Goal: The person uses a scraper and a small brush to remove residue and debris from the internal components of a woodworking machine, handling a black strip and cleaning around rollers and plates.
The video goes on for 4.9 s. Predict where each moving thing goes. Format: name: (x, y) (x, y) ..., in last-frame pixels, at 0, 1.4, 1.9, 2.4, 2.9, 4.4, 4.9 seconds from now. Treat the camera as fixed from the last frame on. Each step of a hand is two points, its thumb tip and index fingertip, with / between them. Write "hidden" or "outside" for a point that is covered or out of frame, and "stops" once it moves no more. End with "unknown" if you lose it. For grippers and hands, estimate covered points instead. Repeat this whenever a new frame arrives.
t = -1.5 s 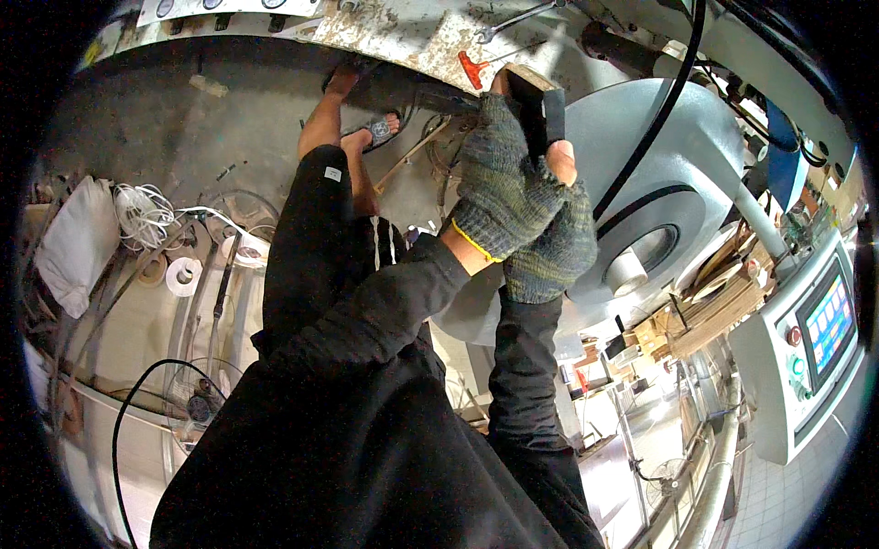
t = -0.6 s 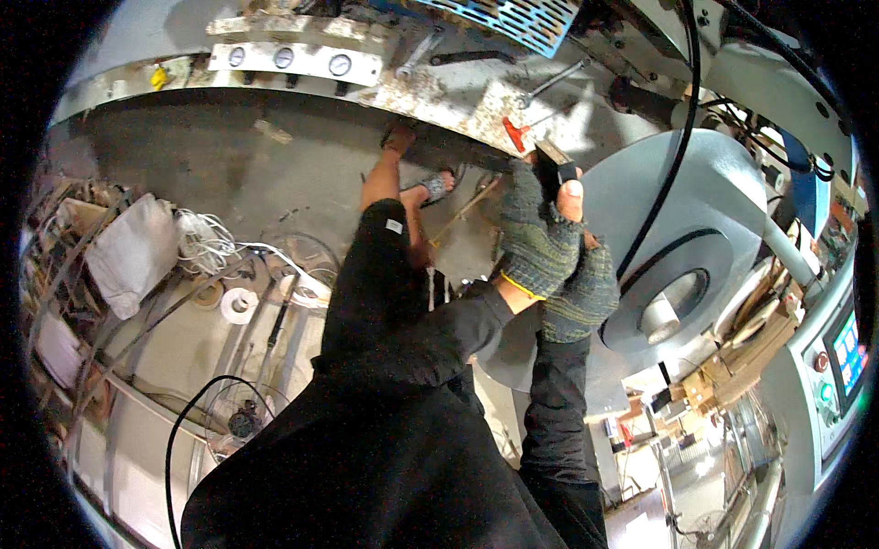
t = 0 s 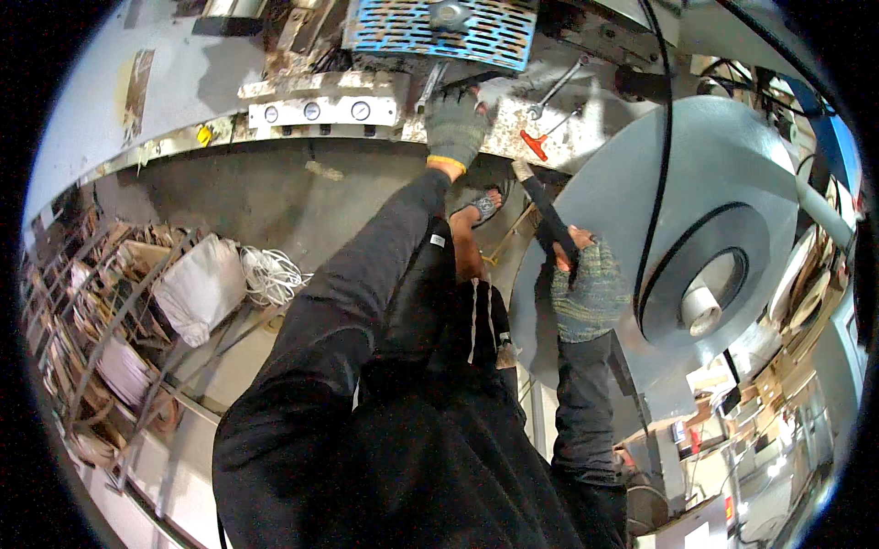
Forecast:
long black laminated board: (552, 222) (540, 254) (538, 246) (541, 242) (542, 248) (540, 262) (536, 249)
black adjustable wrench: (470, 81) (543, 258) (507, 233) (462, 210) (469, 243) (504, 255) (499, 251)
left hand: (484, 106)/(472, 95) (518, 271)/(512, 254) (508, 252)/(497, 238) (458, 222)/(464, 236) (466, 265)/(457, 260) (482, 273)/(466, 260) (481, 266)/(466, 253)
right hand: (565, 250)/(573, 231) (551, 277)/(565, 253) (553, 276)/(565, 258) (552, 276)/(569, 249) (555, 275)/(569, 260) (556, 290)/(566, 268) (553, 277)/(563, 263)

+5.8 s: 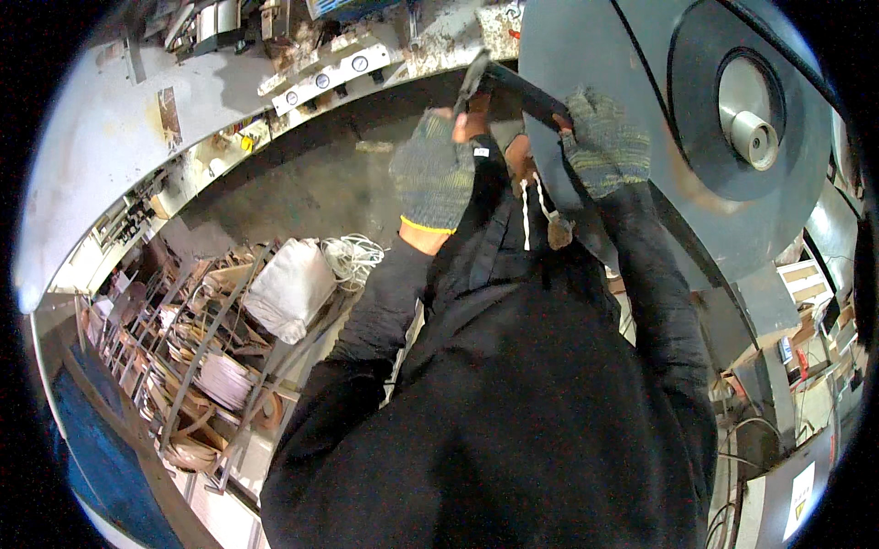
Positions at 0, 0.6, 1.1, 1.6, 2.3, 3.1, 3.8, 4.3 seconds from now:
long black laminated board: (541, 107) (540, 105) (542, 103) (546, 95) (547, 99) (552, 103) (549, 103) (547, 82)
black adjustable wrench: (467, 88) (444, 83) (404, 85) (411, 65) (439, 26) stops
left hand: (469, 121)/(452, 118) (459, 115)/(443, 111) (420, 109)/(408, 114) (422, 82)/(414, 88) (554, 94)/(491, 42) (460, 59)/(445, 49) (518, 70)/(514, 83) (519, 80)/(466, 39)
right hand: (570, 127)/(576, 109) (564, 123)/(572, 104) (570, 128)/(576, 96) (575, 126)/(582, 100) (581, 136)/(586, 106) (577, 131)/(580, 100) (573, 127)/(583, 98) (568, 112)/(584, 89)

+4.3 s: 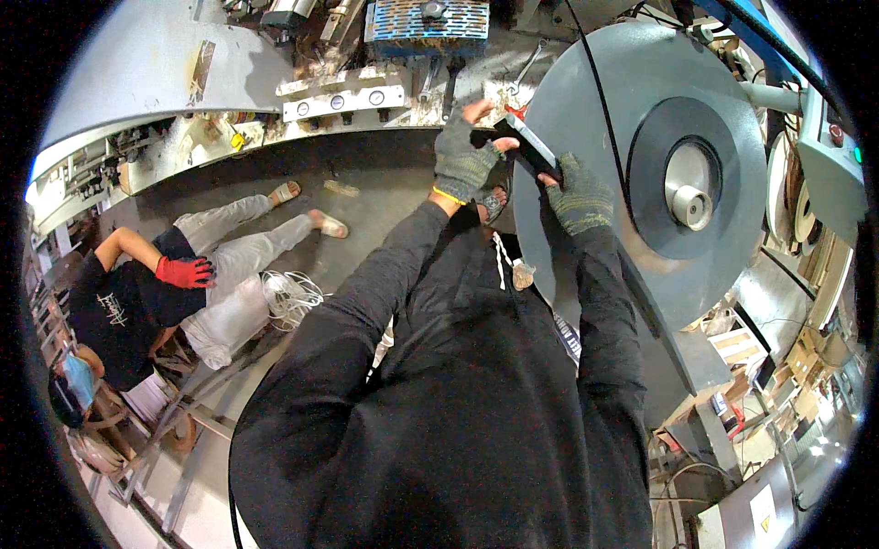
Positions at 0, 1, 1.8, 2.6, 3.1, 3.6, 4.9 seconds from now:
long black laminated board: (536, 151) (505, 176) (514, 192) (512, 212) stops
left hand: (517, 145)/(487, 102) (506, 179)/(490, 165) (506, 201)/(474, 145) (474, 166)/(477, 171) (430, 154)/(439, 152) (465, 199)/(469, 177) (425, 172)/(418, 160)
right hand: (546, 178)/(561, 163) (527, 208)/(530, 180) (538, 237)/(543, 185) (534, 243)/(528, 201) (529, 237)/(528, 195) stops

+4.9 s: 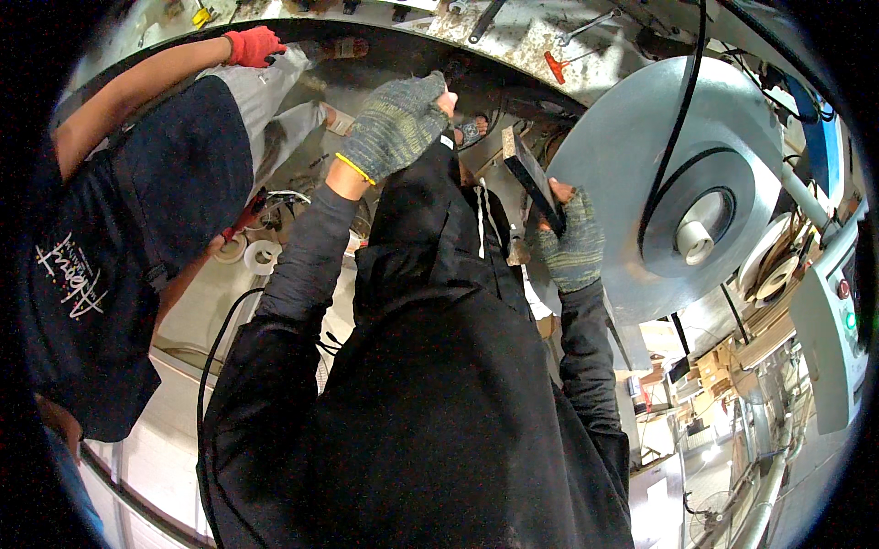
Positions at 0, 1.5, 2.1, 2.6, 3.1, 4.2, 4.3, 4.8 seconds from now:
long black laminated board: (537, 185) (518, 192) (539, 187) (542, 193) (539, 191) (533, 188) (529, 186) (526, 185)
left hand: (450, 110)/(442, 91) (523, 198)/(506, 120) (540, 171)/(509, 108) (542, 169)/(512, 133) (534, 175)/(503, 131) (513, 185)/(519, 123) (514, 180)/(519, 130) (512, 129)/(495, 93)
right hand: (541, 221)/(555, 182) (529, 239)/(551, 192) (543, 221)/(554, 178) (538, 214)/(551, 175) (537, 218)/(545, 181) (530, 219)/(541, 187) (528, 218)/(541, 183) (528, 205)/(551, 172)

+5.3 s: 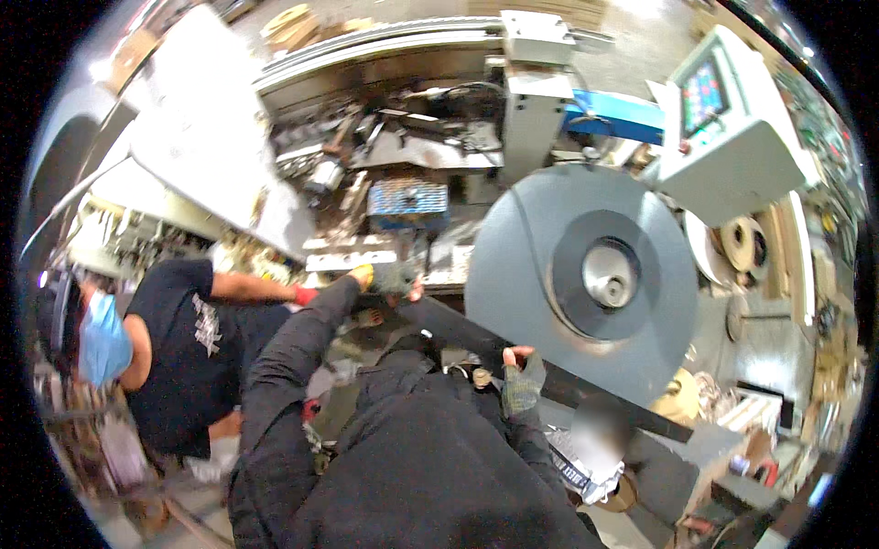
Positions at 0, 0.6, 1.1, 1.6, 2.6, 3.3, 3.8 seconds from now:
long black laminated board: (508, 357) (533, 380) (520, 392) (569, 422) (723, 416) (800, 369) (824, 326)
left hand: (418, 298)/(418, 296) (398, 283)/(397, 284) (370, 289)/(370, 291) (404, 344)/(400, 335) (570, 426)/(560, 422) (735, 366)/(730, 364) (795, 330)/(791, 326)
right hand: (508, 352)/(516, 353) (567, 393)/(550, 393) (550, 409)/(530, 402) (584, 427)/(575, 421) (737, 426)/(729, 417) (827, 367)/(821, 353) (850, 318)/(845, 308)

